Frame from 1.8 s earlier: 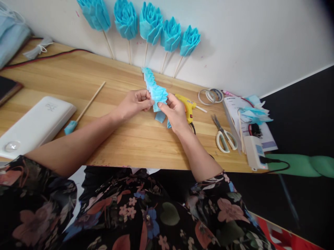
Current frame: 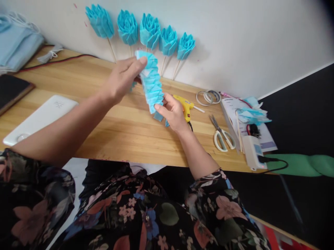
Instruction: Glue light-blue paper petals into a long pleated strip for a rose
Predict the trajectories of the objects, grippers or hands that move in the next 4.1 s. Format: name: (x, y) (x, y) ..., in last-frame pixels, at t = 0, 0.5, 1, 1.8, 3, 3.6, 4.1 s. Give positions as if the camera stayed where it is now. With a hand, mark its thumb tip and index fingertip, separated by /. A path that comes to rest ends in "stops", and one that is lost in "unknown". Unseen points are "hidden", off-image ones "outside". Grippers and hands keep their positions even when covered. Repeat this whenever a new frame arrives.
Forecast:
light-blue pleated petal strip: (151, 81) (164, 44) (146, 78) (147, 81) stops
left hand: (151, 56)/(144, 76) (160, 17)/(142, 52) (148, 73)/(148, 92) (151, 88)/(144, 96) (151, 91)/(144, 97) stops
right hand: (152, 104)/(151, 99) (157, 78)/(158, 80) (153, 85)/(153, 87) (148, 91)/(149, 97) (150, 90)/(149, 96) (148, 92)/(148, 95) (151, 89)/(149, 97)

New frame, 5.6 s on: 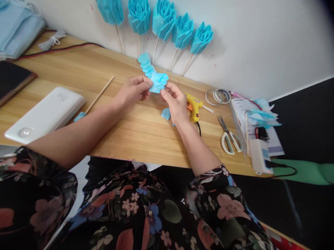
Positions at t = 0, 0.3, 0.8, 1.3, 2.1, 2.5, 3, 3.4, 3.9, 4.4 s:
yellow hot glue gun: (194, 106) (194, 106) (194, 106) (194, 106) (191, 104) (195, 97) (198, 92) (194, 104) (186, 106) (188, 106)
left hand: (154, 79)/(148, 89) (156, 82)/(150, 89) (155, 79)/(148, 88) (146, 69)/(142, 78) (150, 75)/(145, 82) (147, 75)/(143, 80) (155, 85)/(149, 89) (159, 90)/(154, 92) (157, 91)/(153, 93) (156, 90)/(153, 93)
right hand: (161, 84)/(158, 82) (162, 84)/(157, 83) (165, 83)/(158, 83) (184, 75)/(167, 85) (192, 108)/(195, 115) (194, 106)/(196, 104) (192, 103)/(188, 99) (195, 109)/(188, 114) (186, 112)/(180, 116) (187, 112)/(182, 115)

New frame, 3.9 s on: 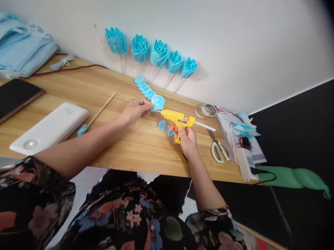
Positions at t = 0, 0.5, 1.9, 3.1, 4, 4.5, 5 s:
yellow hot glue gun: (178, 120) (181, 120) (174, 123) (183, 121) (177, 123) (191, 119) (185, 119)
right hand: (178, 125)/(174, 128) (179, 125)/(176, 127) (172, 129)/(168, 131) (181, 125)/(176, 128) (176, 126)/(173, 129) (193, 121)/(187, 127) (181, 123)/(178, 125)

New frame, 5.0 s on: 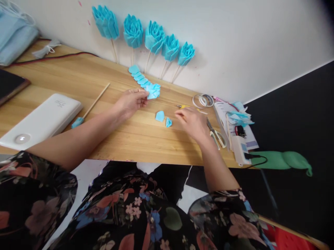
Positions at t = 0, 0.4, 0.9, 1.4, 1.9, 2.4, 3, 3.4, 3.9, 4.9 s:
yellow hot glue gun: (184, 108) (193, 111) stops
light-blue paper petal: (160, 116) (159, 117) (164, 124) (164, 124) (165, 124) (168, 100) (161, 100) (158, 101) (159, 101) hidden
left hand: (148, 94)/(147, 95) (148, 93)/(146, 95) (149, 92)/(146, 95) (148, 93)/(147, 96) (149, 92)/(147, 96) (149, 93)/(146, 97) (153, 93)/(150, 97) (155, 96)/(152, 98) (155, 97)/(153, 100) (160, 101)/(156, 103)
right hand: (179, 113)/(176, 115) (157, 109)/(161, 114) (171, 105)/(169, 109) (169, 118)/(169, 120) (170, 121)/(171, 121) (170, 102)/(167, 96) (160, 104)/(159, 104) (154, 106)/(157, 106) (156, 104)/(158, 106) (156, 101)/(157, 103)

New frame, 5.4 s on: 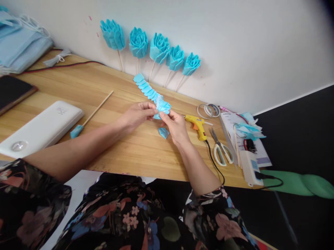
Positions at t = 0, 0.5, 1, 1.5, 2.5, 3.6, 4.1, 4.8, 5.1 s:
right hand: (160, 110)/(160, 115) (160, 111)/(164, 118) (158, 111)/(164, 121) (160, 111)/(165, 118) (161, 110)/(161, 118) (160, 112)/(162, 118) (160, 111)/(160, 118) (160, 110)/(164, 121) (165, 108)/(161, 116)

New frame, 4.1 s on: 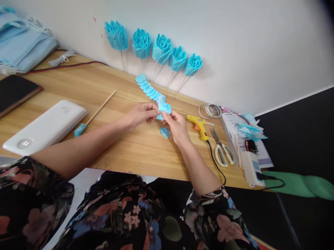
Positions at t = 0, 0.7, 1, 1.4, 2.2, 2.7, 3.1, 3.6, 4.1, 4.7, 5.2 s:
yellow hot glue gun: (198, 123) (198, 123) (198, 123) (198, 123) (196, 124) (200, 125) (186, 135) (181, 133) (178, 131) (182, 128) (183, 126)
left hand: (161, 111)/(157, 115) (161, 112)/(157, 114) (158, 108)/(154, 110) (155, 103)/(151, 104) (155, 104)/(151, 105) (157, 107)/(152, 108) (158, 106)/(153, 108) (158, 107)/(155, 110) (158, 108)/(156, 111) (157, 106)/(155, 109) (155, 105)/(154, 107)
right hand: (162, 110)/(162, 117) (162, 110)/(165, 120) (167, 107)/(163, 116) (219, 95)/(204, 109) (197, 131)/(197, 131) (197, 128)/(197, 125) (182, 136)/(180, 136) (179, 133)/(175, 135) (176, 130)/(173, 134) (178, 129)/(175, 135) (178, 130)/(177, 131)

